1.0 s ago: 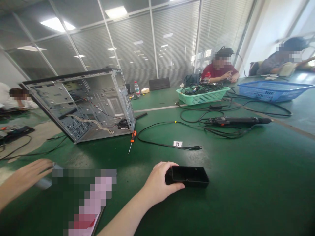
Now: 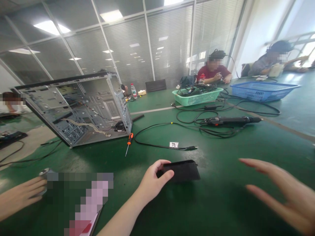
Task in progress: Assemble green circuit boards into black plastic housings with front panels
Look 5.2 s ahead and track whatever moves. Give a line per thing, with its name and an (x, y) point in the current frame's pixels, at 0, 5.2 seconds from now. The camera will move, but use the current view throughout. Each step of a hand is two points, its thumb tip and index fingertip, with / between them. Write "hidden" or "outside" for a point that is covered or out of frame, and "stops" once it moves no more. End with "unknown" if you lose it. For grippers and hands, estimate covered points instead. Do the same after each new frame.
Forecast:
left hand: (173, 171)/(172, 165) (158, 163)/(160, 158)

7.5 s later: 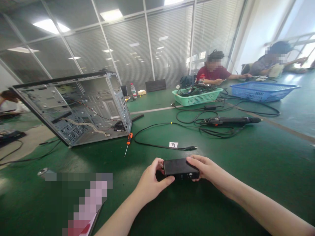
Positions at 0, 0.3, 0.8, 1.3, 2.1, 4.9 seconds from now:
black plastic housing: (179, 168) (178, 171) (177, 168) (177, 167) (172, 169) (178, 168)
left hand: (173, 177)/(168, 168) (164, 163)/(165, 178) (166, 165)/(167, 163) (170, 175)/(168, 161) stops
right hand: (184, 157)/(186, 165) (187, 159)/(190, 177) (183, 162)/(185, 165) (189, 171)/(184, 160) (168, 168)/(165, 162) (193, 178)/(189, 156)

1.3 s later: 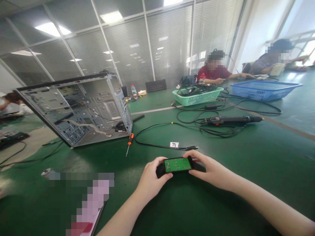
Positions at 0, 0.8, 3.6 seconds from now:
right hand: (190, 170)/(185, 159) (169, 168)/(166, 162) (195, 178)/(190, 155)

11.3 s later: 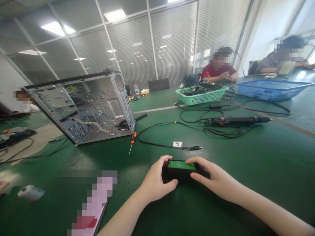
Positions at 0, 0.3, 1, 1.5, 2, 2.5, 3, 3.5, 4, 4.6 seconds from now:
left hand: (175, 182)/(173, 159) (178, 179)/(175, 163) (169, 163)/(169, 176) (171, 164)/(171, 175) (172, 181)/(173, 168) (174, 177)/(173, 160) (176, 178)/(174, 163) (175, 177)/(173, 160) (176, 178)/(174, 162) (177, 178)/(174, 163)
right hand: (191, 173)/(187, 165) (191, 161)/(190, 166) (195, 159)/(188, 177) (195, 158)/(190, 179) (195, 162)/(190, 166) (195, 175)/(186, 157) (196, 176)/(186, 158) (190, 176)/(183, 159) (183, 176)/(173, 162) (177, 172)/(172, 164)

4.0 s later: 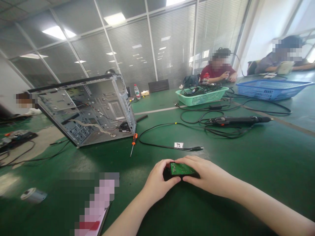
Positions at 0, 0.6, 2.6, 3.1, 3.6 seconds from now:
right hand: (185, 177)/(175, 163) (179, 173)/(174, 165) unknown

